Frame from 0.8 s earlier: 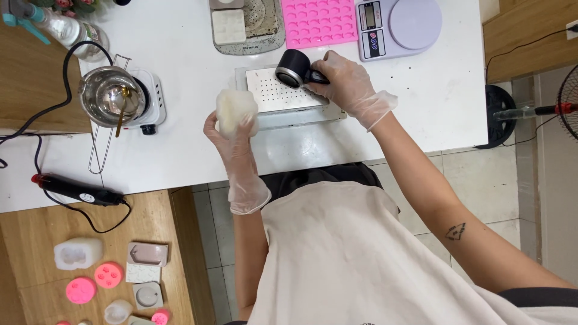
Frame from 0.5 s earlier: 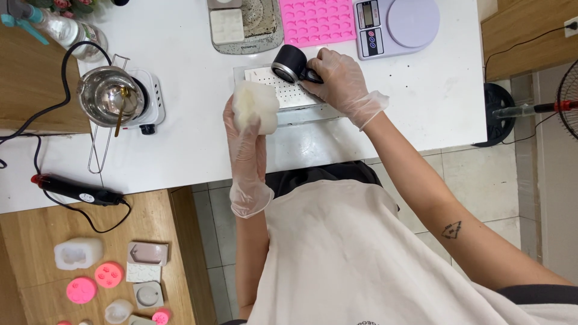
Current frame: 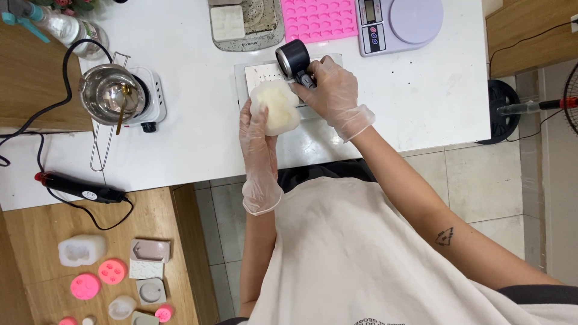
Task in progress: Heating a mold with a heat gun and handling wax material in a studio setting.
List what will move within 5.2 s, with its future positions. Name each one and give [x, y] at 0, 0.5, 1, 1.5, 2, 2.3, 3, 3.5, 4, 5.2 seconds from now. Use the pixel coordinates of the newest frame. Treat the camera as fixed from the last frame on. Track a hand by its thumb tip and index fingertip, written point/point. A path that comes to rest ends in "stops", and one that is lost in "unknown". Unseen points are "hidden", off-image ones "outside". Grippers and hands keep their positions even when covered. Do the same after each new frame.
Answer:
translucent silicone mold filled with cream wax: [275, 107] [285, 109] [331, 120] [335, 125] [336, 124] [336, 124] [337, 125] [332, 108] [344, 106] [348, 104]
left hand: [261, 110]/[254, 96] [275, 102]/[264, 93] [326, 109]/[313, 92] [321, 118]/[321, 113] [319, 116]/[323, 112] [317, 116]/[323, 112] [312, 114]/[319, 115] [322, 114]/[311, 102] [333, 97]/[328, 94] [336, 87]/[332, 88]
right hand: [296, 85]/[310, 72] [342, 84]/[340, 78] [360, 103]/[334, 98] [367, 106]/[339, 113] [370, 105]/[340, 106] [371, 104]/[342, 105] [372, 101]/[341, 104] [384, 90]/[348, 98] [374, 83]/[356, 92] [388, 77]/[357, 95]

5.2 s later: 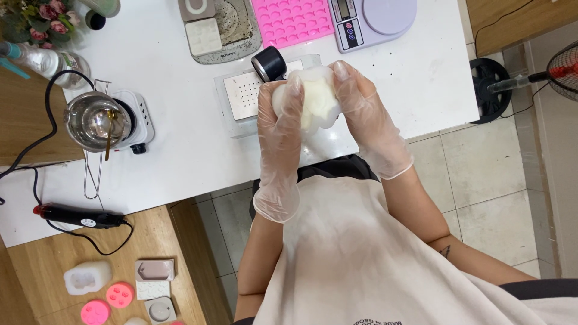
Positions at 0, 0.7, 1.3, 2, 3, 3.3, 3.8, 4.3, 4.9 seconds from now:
translucent silicone mold filled with cream wax: [311, 99] [309, 115] [296, 150] [268, 161] [275, 158] [276, 158] [280, 159] [280, 150] [266, 127]
small black handheld fan: [270, 66] [270, 66] [270, 66] [289, 74] [339, 63] [345, 62] [357, 67] [381, 66] [361, 71]
left hand: [296, 85]/[296, 86] [293, 95]/[297, 102] [278, 131]/[287, 143] [246, 144]/[260, 149] [256, 137]/[266, 146] [257, 135]/[268, 147] [260, 135]/[270, 150] [260, 135]/[267, 139] [246, 125]/[249, 135]
right hand: [342, 68]/[319, 90] [324, 84]/[316, 99] [314, 113]/[305, 133] [289, 91]/[292, 81] [336, 86]/[336, 64] [342, 84]/[342, 63] [352, 86]/[354, 65] [375, 86]/[384, 76] [357, 88]/[367, 77]

